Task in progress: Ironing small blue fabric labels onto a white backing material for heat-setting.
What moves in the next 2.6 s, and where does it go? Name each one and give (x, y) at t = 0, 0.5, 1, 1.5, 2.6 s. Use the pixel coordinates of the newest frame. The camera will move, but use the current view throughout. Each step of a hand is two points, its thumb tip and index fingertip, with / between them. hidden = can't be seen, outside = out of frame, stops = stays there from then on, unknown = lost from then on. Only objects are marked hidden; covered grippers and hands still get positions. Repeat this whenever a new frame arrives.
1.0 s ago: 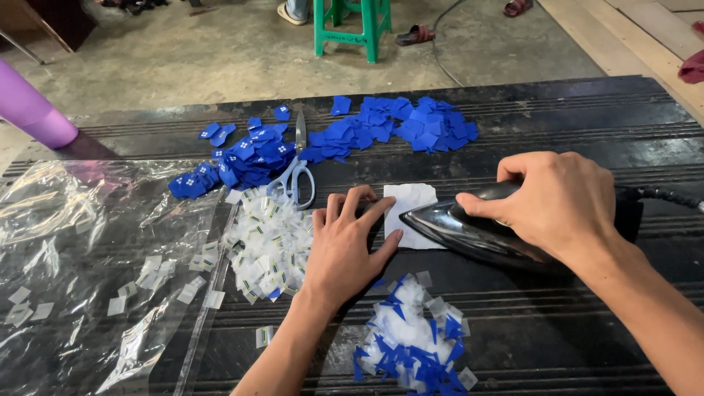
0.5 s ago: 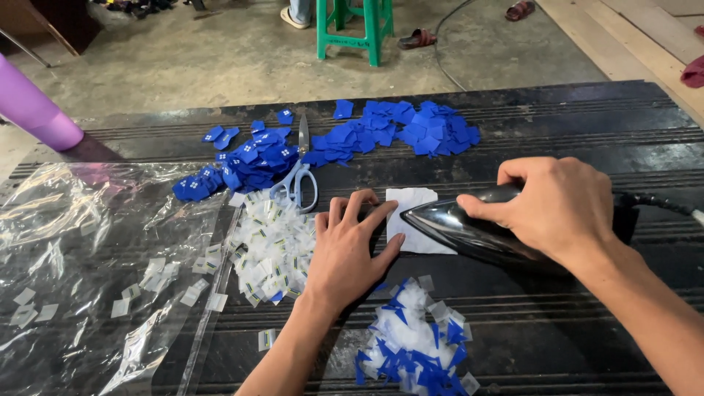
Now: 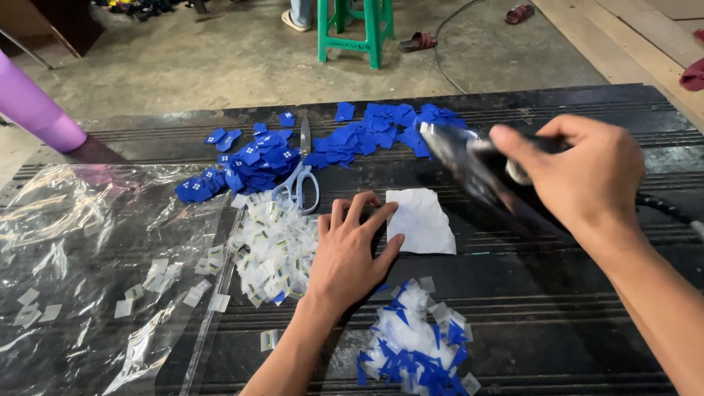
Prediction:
black electric clothes iron: (506, 178) (518, 114) (525, 122) stops
small white pressing sheet: (419, 221) (419, 221) (419, 221) (406, 197) (350, 187)
left hand: (403, 237)/(394, 208) (404, 233)/(392, 202) (417, 245)/(413, 232) (393, 208)/(396, 208) (383, 204)/(352, 204)
right hand: (498, 130)/(531, 153) (577, 94)/(563, 123) (584, 117)/(553, 148) (421, 229)/(416, 219) (421, 236)/(407, 223)

